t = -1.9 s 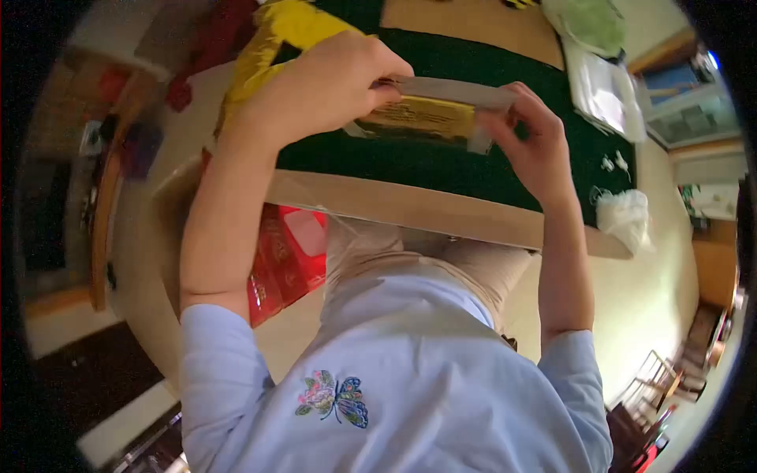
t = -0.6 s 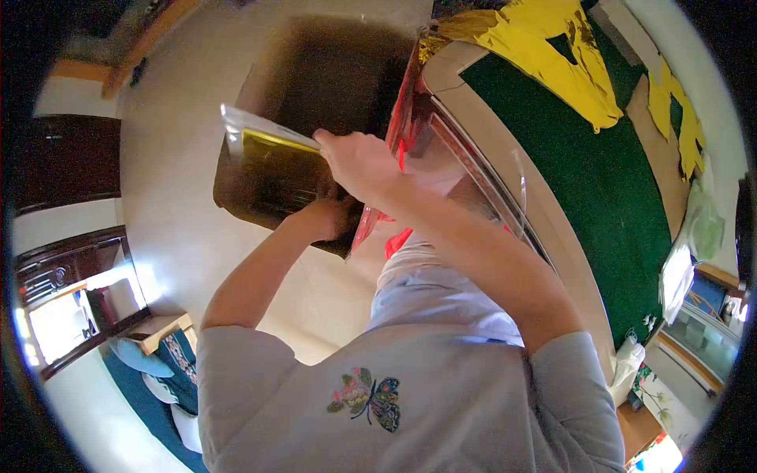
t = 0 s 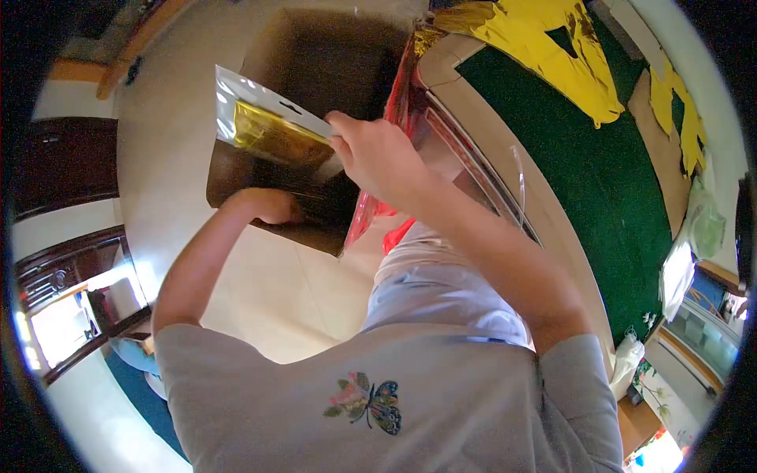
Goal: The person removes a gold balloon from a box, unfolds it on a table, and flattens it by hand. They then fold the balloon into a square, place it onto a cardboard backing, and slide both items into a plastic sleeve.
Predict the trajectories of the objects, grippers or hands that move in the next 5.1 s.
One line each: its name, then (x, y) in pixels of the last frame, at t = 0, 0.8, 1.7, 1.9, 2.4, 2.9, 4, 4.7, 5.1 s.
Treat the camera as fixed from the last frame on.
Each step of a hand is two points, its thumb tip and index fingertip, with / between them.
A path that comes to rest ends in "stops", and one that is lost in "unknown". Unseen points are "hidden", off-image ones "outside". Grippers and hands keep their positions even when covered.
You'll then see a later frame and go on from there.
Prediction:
packaged gold balloon in plastic sleeve: (277, 128) (303, 117) (275, 153) (270, 159) hidden hidden hidden hidden hidden
left hand: (295, 223)/(290, 223) (311, 205)/(315, 203) (315, 221)/(328, 201) (319, 226)/(328, 209) (263, 194)/(265, 182) (273, 201)/(273, 200) (348, 163)/(349, 124) (476, 69)/(491, 62) (550, 80)/(552, 74)
right hand: (332, 140)/(333, 123) (359, 141)/(359, 128) (323, 156)/(323, 149) (320, 174)/(314, 168) (313, 188)/(311, 163) (494, 131)/(489, 121) (569, 184)/(567, 171) (594, 110)/(594, 98) (597, 104)/(597, 101)

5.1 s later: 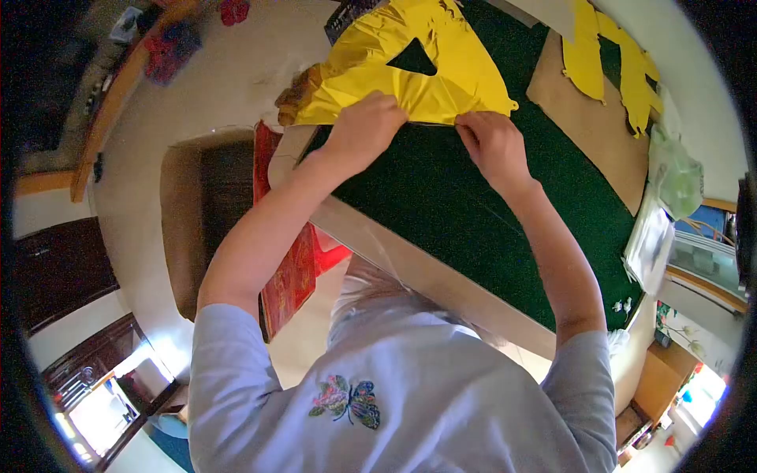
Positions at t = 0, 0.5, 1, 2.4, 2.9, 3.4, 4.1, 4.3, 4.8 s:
gold foil letter A balloon: (405, 77) (401, 85) (391, 80) hidden hidden (680, 152) (588, 176) stops
left hand: (396, 129)/(401, 117) (384, 103)/(383, 87) (290, 94)/(289, 85) unknown
right hand: (462, 128)/(464, 123) (457, 104)/(460, 101) (460, 114)/(460, 107) unknown

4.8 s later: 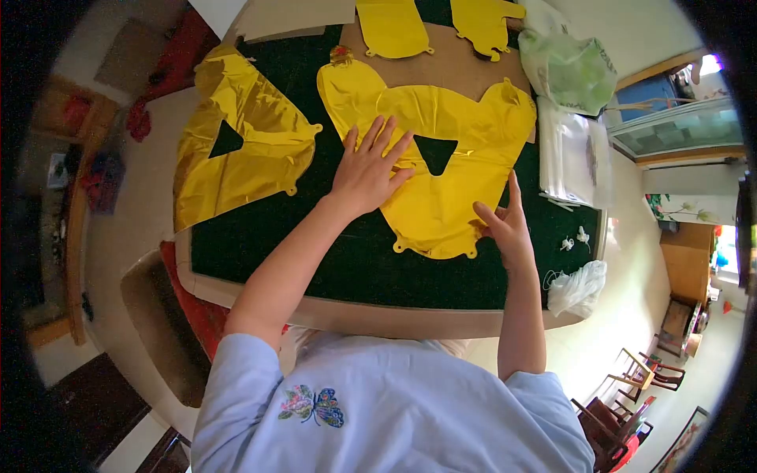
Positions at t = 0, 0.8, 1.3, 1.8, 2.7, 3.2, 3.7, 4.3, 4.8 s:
gold foil letter E balloon: (483, 21) (483, 21) (479, 8) (488, 14) (486, 13) (486, 14) (487, 10) outside (474, 92)
left hand: (408, 171)/(409, 131) (419, 115)/(424, 81) (474, 41)/(475, 35) (479, 28)/(473, 19) (469, 36)/(475, 31) (470, 27)/(466, 26) (475, 36)/(472, 27) (480, 49)/(480, 27) (390, 226)/(395, 186)
right hand: (477, 206)/(510, 172) (498, 98)/(497, 79) (489, 41)/(491, 41) (491, 29)/(498, 26) (494, 24)/(493, 26) (493, 35)/(491, 26) (500, 23)/(500, 15) (538, 1)/outside (472, 206)/(473, 195)

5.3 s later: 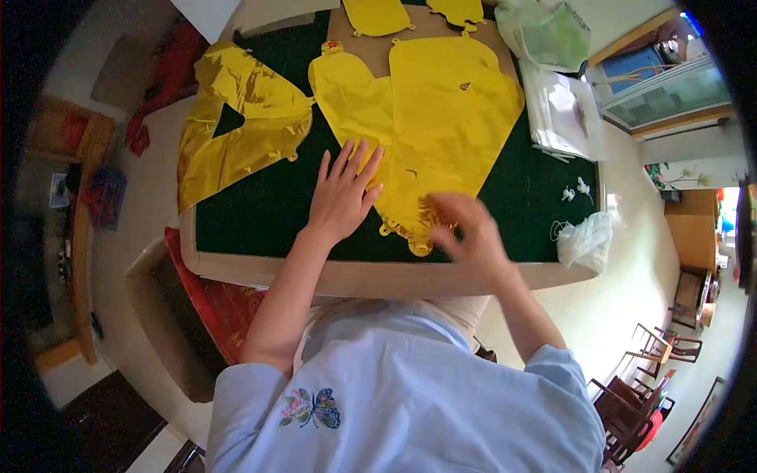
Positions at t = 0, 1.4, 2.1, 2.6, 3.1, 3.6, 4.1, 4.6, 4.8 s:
gold foil letter balloon with long stem: (376, 14) (376, 14) (376, 14) (372, 2) (371, 4) (376, 9) (375, 3) outside outside
left hand: (376, 186)/(378, 149) (368, 157)/(361, 118) (367, 150)/(360, 112) (374, 45)/(379, 36) (378, 17)/(374, 14) (378, 30)/(376, 22) (381, 10)/(375, 8) (382, 29)/(385, 14) (380, 32)/(386, 17)
right hand: (438, 219)/(442, 194) (428, 155)/(426, 125) (427, 153)/(426, 123) (411, 44)/(400, 30) (392, 22)/(388, 19) outside (395, 13)/(396, 10) outside outside

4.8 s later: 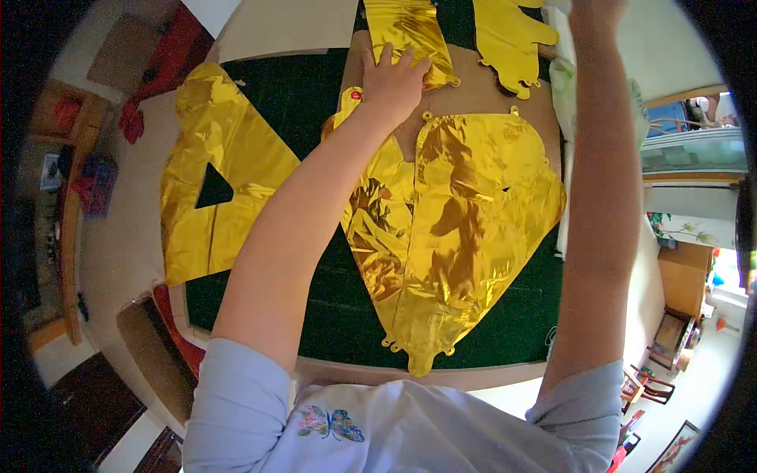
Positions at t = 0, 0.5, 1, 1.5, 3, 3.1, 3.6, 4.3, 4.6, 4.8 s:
gold foil letter balloon with long stem: (468, 37) (560, 62) (676, 372) (476, 277) (439, 246) (445, 242) stops
left hand: (415, 80)/(424, 59) (435, 114)/(437, 110) (533, 184)/(586, 213) (484, 300)/(488, 270) (409, 277)/(400, 234) (412, 281)/(408, 241) (451, 290)/(460, 253) (458, 288)/(464, 250) (460, 296)/(470, 259) (456, 303)/(469, 268)

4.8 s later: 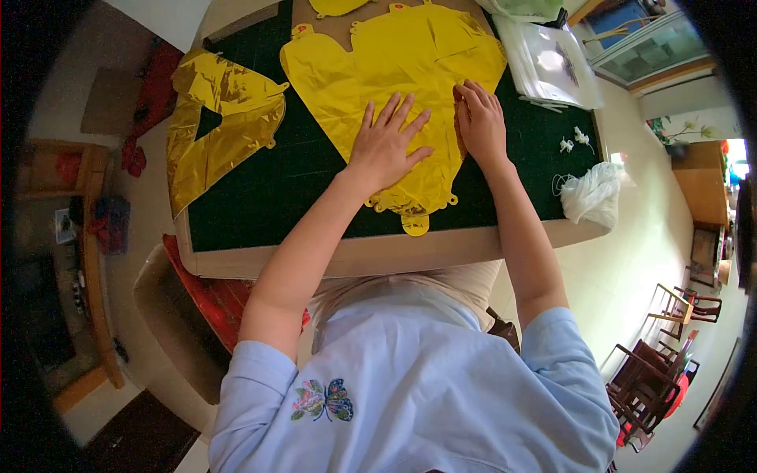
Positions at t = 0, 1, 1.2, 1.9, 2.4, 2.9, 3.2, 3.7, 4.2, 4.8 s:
gold foil letter E balloon: (457, 47) (456, 69) (448, 71) (452, 45) (454, 39) (453, 36) (424, 38) (399, 38) stops
left hand: (428, 150)/(426, 112) (428, 151)/(420, 108) (428, 150)/(416, 105) (418, 110)/(421, 84) stops
right hand: (462, 102)/(461, 89) (463, 112)/(460, 101) (446, 124)/(437, 99) (442, 117)/(436, 95) (476, 26)/(488, 25) (477, 17)/(484, 16) (470, 3)/(470, 1) (430, 56)/(421, 43) (413, 36)/(411, 21) (455, 17)/(467, 10)

